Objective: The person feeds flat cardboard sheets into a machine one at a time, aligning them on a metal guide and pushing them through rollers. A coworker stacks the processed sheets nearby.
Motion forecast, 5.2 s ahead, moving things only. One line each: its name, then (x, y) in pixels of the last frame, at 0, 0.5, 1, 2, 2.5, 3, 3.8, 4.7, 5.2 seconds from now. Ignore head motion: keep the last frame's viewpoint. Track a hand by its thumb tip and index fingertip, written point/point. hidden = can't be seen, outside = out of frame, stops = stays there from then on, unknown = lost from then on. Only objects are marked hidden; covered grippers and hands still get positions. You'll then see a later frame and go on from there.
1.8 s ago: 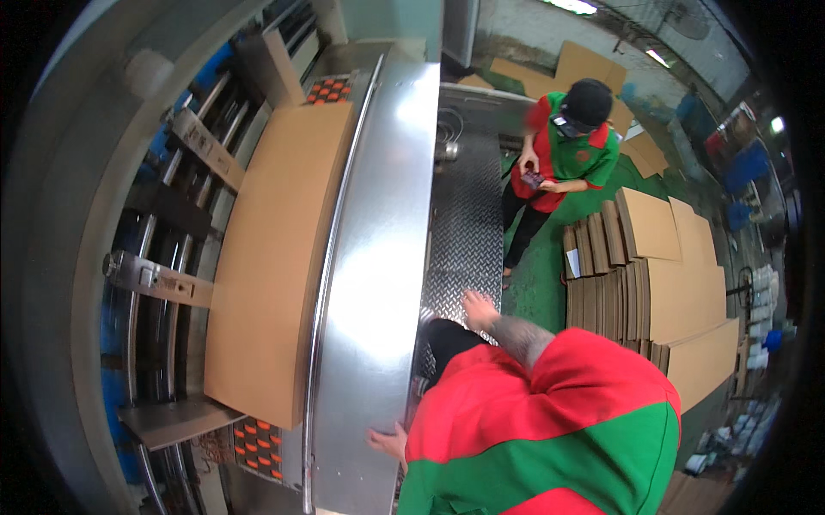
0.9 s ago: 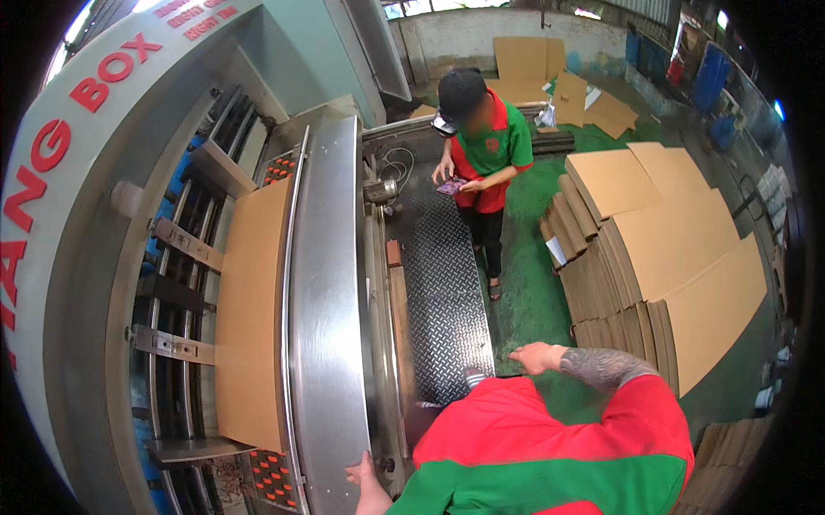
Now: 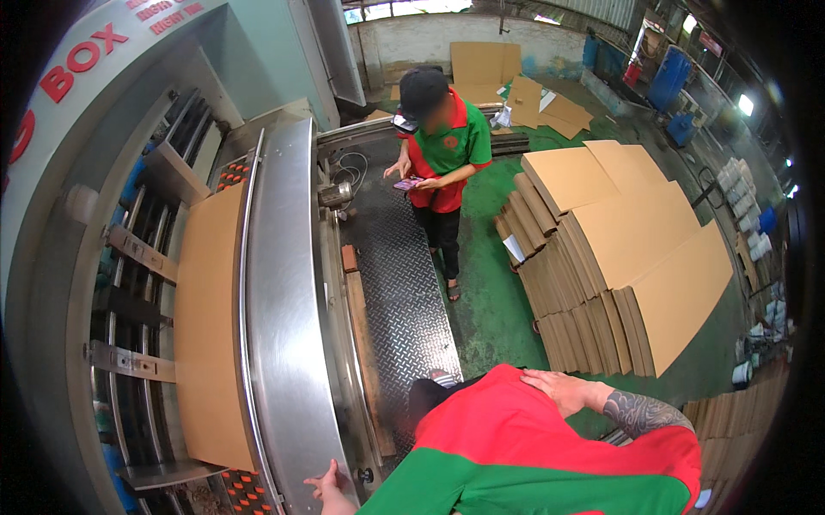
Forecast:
right hand: (547, 425)/(523, 379) (542, 418)/(499, 378) (538, 416)/(493, 377) (535, 417)/(492, 376) unknown

